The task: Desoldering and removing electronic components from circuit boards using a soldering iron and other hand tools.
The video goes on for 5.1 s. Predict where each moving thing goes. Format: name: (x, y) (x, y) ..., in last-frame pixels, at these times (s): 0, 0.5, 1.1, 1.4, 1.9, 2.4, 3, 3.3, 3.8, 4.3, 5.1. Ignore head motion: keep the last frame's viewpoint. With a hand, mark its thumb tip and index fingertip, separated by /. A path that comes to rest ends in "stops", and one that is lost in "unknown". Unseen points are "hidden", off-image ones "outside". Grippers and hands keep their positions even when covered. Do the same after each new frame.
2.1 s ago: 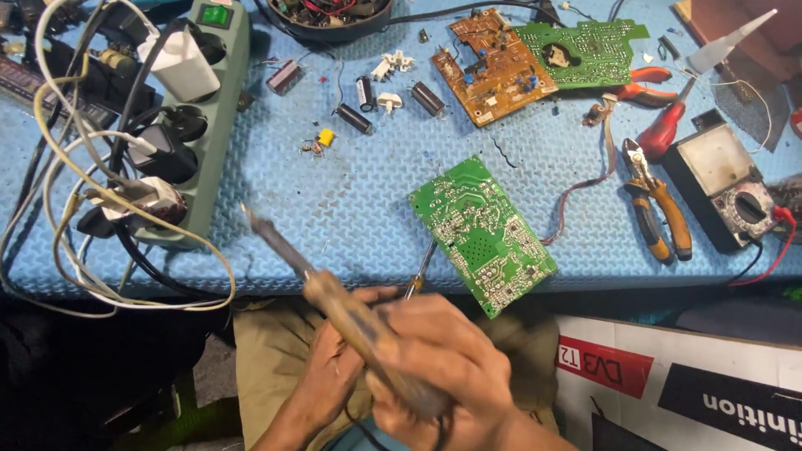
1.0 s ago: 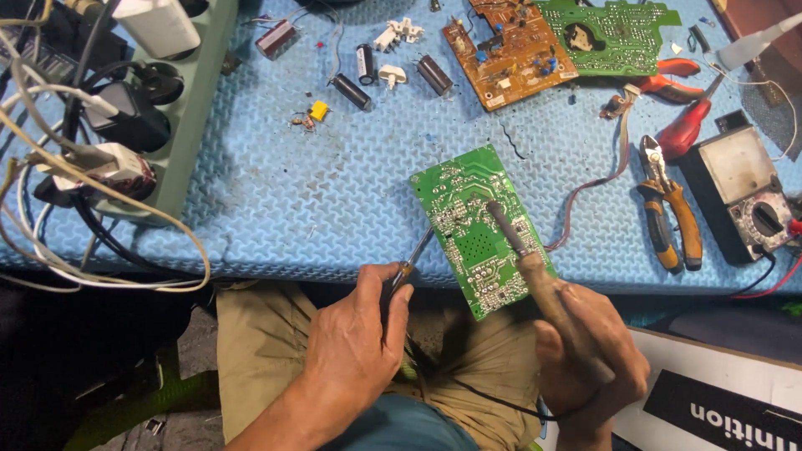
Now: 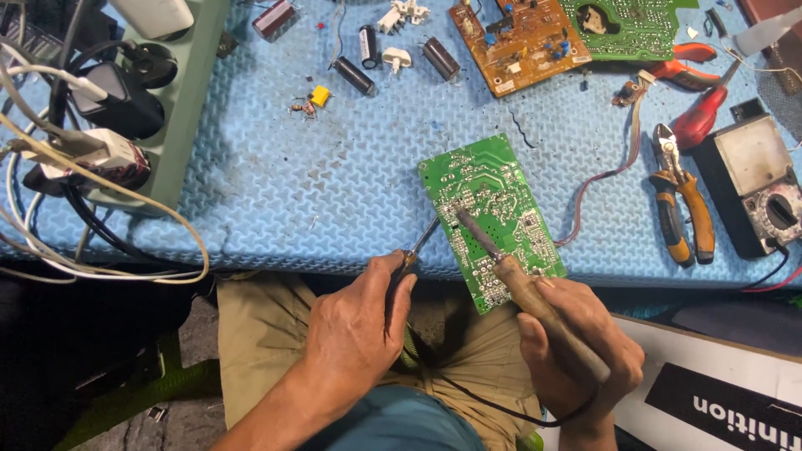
wooden-handled soldering iron: (518, 278) (510, 274) (508, 272) (508, 272) (508, 271) (519, 271) (532, 270) stops
black and yellow screwdriver: (410, 257) (409, 258) (408, 258) (409, 257) (408, 256) (411, 255) (417, 245) (409, 242) (398, 238) (404, 233) (389, 227)
left hand: (409, 281)/(400, 261) (408, 282)/(402, 260) (406, 281)/(401, 256) (409, 281)/(401, 261) (414, 271)/(397, 261) (419, 267)/(391, 273) (381, 264)/(387, 251) (372, 259)/(374, 255) (338, 275)/(364, 259) (408, 249)/(378, 260) (336, 244)/(352, 252)
right hand: (528, 317)/(547, 293) (519, 308)/(533, 284) (519, 308)/(525, 288) (520, 309)/(528, 288) (521, 306)/(528, 285) (533, 306)/(535, 286) (540, 306)/(546, 284) (538, 305)/(547, 282) stops

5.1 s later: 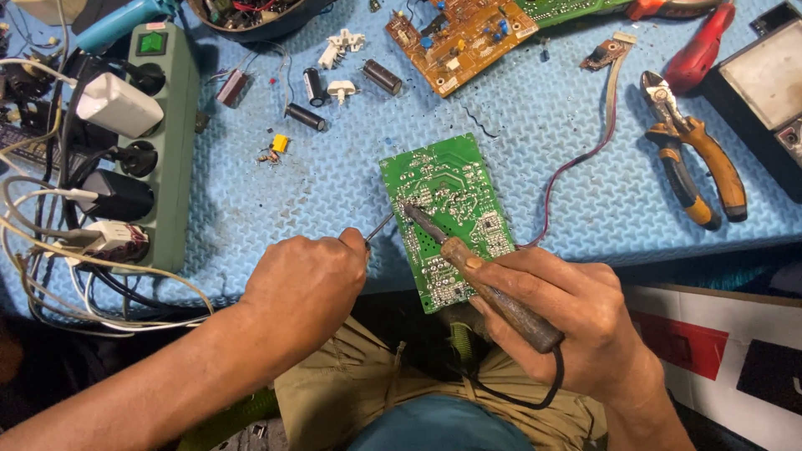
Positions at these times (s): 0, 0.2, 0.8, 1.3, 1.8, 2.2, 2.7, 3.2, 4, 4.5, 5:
wooden-handled soldering iron: (470, 264) (469, 264) (519, 260) (504, 267) (573, 230) (657, 163) (662, 162) (621, 202) (602, 220) (606, 241) (628, 222)
rectangular green and tan circuit board: (449, 222) (449, 222) (449, 222) (442, 222) (473, 202) (538, 146) (563, 128) (536, 151) (547, 159) (551, 156) (556, 153)
black and yellow screwdriver: (366, 242) (367, 239) (371, 236) (367, 242) (347, 261) (336, 223) (382, 206) (418, 225) (441, 239) (446, 236) (411, 210)
left hand: (318, 267)/(332, 272) (332, 259)/(333, 265) (350, 256)/(341, 261) (376, 255)/(345, 278) (357, 269)/(326, 296) (350, 244)/(339, 239) (393, 218)/(390, 210) (424, 242)/(417, 234) (448, 266)/(447, 250) (454, 263)/(453, 244) (416, 228)/(417, 207)
right hand: (484, 300)/(477, 274) (482, 299)/(480, 274) (489, 315)/(514, 292) (487, 292)/(493, 296) (550, 258)/(565, 266) (625, 195)/(647, 191) (629, 192)/(658, 186) (584, 237)/(613, 228) (580, 256)/(610, 246) (580, 259)/(616, 243) (592, 251)/(639, 235)

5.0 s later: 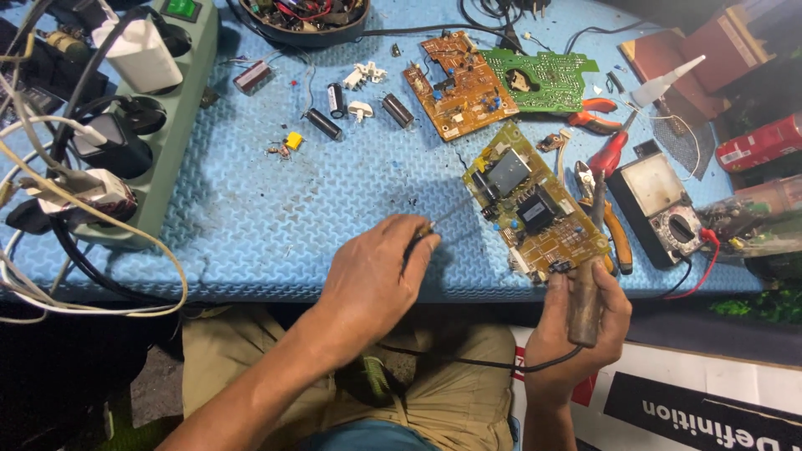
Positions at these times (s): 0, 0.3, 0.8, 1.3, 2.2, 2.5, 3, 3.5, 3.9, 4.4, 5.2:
wooden-handled soldering iron: (589, 261) (609, 247) (624, 228) (614, 216) (611, 211) (608, 209) (603, 214) (610, 214) (624, 225) (605, 222) (594, 245)
rectangular green and tan circuit board: (536, 204) (544, 197) (535, 215) (525, 207) (522, 205) (515, 205) (513, 206) (519, 207) (531, 211) (526, 214) (504, 258)
black and yellow screwdriver: (427, 227) (414, 192) (408, 206) (406, 219) (408, 216) (414, 216) (402, 215) (417, 211) (418, 201) (409, 199) (404, 245)
left hand: (434, 242)/(428, 226) (419, 206)/(413, 188) (398, 221)/(399, 205) (380, 239)/(396, 203) (371, 235)/(388, 224) (378, 236)/(392, 228) (366, 235)/(380, 228) (376, 229)/(396, 222) (370, 206)/(404, 198) (410, 209)/(413, 191) (384, 254)/(422, 225)
right hand: (561, 280)/(597, 270) (581, 266)/(621, 255) (604, 249)/(644, 231) (594, 231)/(632, 213) (592, 233)/(627, 212) (587, 229)/(622, 212) (583, 234)/(619, 216) (593, 241)/(625, 220) (606, 256)/(635, 243) (581, 235)/(615, 238) (564, 289)/(601, 264)

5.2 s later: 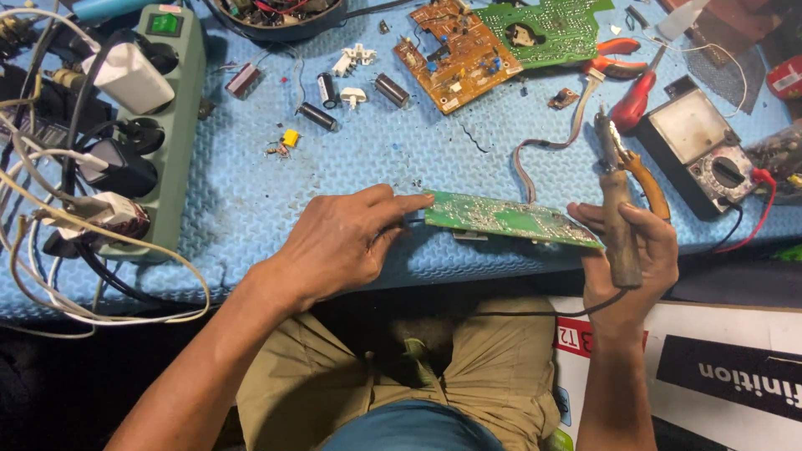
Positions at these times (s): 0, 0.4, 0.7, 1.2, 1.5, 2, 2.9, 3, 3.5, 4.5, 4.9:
wooden-handled soldering iron: (615, 195) (588, 210) (583, 204) (571, 286) (547, 278) (543, 262) (542, 242) (542, 241) (542, 244) (544, 246) (549, 248)
rectangular green and tan circuit board: (511, 220) (482, 242) (482, 241) (478, 230) stops
black and yellow screwdriver: (410, 220) (402, 233) (395, 244) (395, 236) (393, 223) (399, 206) stops
left hand: (392, 232)/(426, 197) (372, 249)/(415, 227) (397, 259)/(403, 219) (397, 244)/(386, 231) (398, 237)/(394, 217) (398, 180)/(362, 215) (395, 177)/(358, 209) (395, 177)/(358, 209) (396, 175)/(355, 206) (398, 180)/(338, 211) (401, 178)/(338, 206)
right hand: (587, 247)/(624, 214) (570, 240)/(596, 217) (525, 259)/(582, 218) (585, 324)/(594, 293) (565, 310)/(563, 280) (561, 288)/(558, 256) (564, 271)/(555, 242) (563, 270)/(556, 242) (561, 275)/(553, 244) (564, 277)/(553, 244) (570, 277)/(558, 244)

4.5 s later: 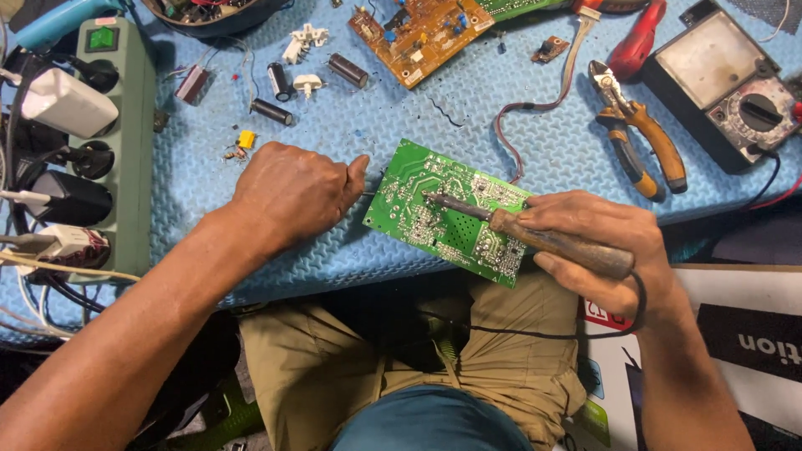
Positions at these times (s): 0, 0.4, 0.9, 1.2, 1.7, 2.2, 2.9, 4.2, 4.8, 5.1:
wooden-handled soldering iron: (518, 228) (522, 229) (547, 211) (566, 181) (554, 154) (488, 62) outside (567, 231) (614, 140) (611, 138)
rectangular green and tan circuit board: (447, 212) (447, 212) (447, 212) (447, 212) (447, 212) (447, 212) (447, 212) (460, 207) (478, 176) (478, 177)
black and yellow screwdriver: (367, 193) (368, 192) hidden hidden hidden hidden hidden (368, 198) (335, 188) (336, 186)
left hand: (364, 168)/(305, 209) (366, 167)/(306, 204) (362, 178)/(318, 211) (360, 177)/(327, 204) (363, 178)/(334, 206) (370, 172)/(326, 221) (369, 169)/(331, 221) (360, 188)/(329, 208) (332, 197)/(330, 186) (340, 198)/(328, 185)
right hand: (542, 261)/(528, 225) (548, 261)/(532, 224) (578, 244)/(558, 204) (592, 220)/(585, 169) (570, 188)/(572, 142) (507, 101)/(514, 47) outside (533, 258)/(544, 261) (567, 181)/(594, 169) (569, 181)/(593, 166)

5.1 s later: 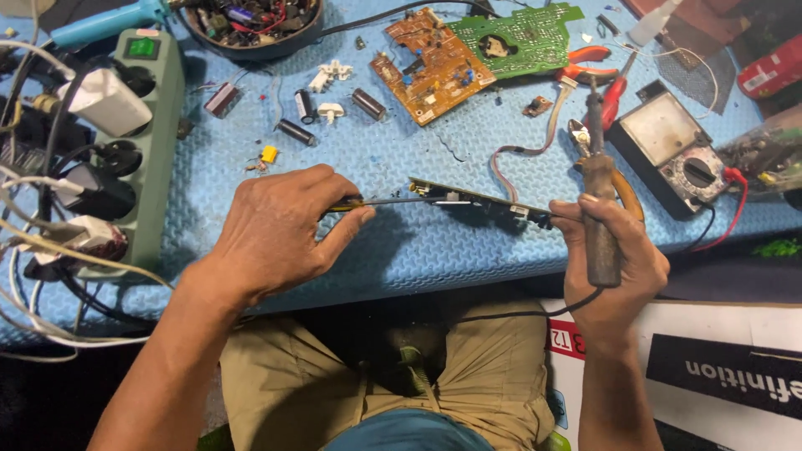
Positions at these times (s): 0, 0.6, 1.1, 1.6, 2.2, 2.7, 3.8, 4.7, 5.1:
wooden-handled soldering iron: (598, 180) (597, 186) (595, 190) (583, 218) (579, 239) (595, 217) (620, 172) (604, 188) (609, 185)
rectangular green and tan circuit board: (482, 205) (478, 207) (474, 207) (475, 222) (473, 236) (479, 228) (486, 200) (487, 209) (488, 217)
black and yellow screwdriver: (361, 203) (381, 193) (397, 196) (383, 233) (392, 257) (405, 254) (315, 190) (312, 178) (312, 178)
left hand: (365, 213)/(352, 201) (380, 202)/(372, 193) (392, 200)/(382, 198) (378, 241)/(360, 239) (393, 261)/(381, 247) (400, 257)/(394, 244) (317, 193)/(304, 184) (441, 211)/(446, 207) (459, 225)/(458, 225)
right hand: (561, 214)/(584, 202) (564, 222)/(579, 210) (564, 228)/(580, 211) (546, 259)/(570, 238) (534, 278)/(568, 259) (547, 257)/(588, 237) (568, 208)/(607, 191) (555, 225)/(591, 202) (564, 220)/(595, 201)

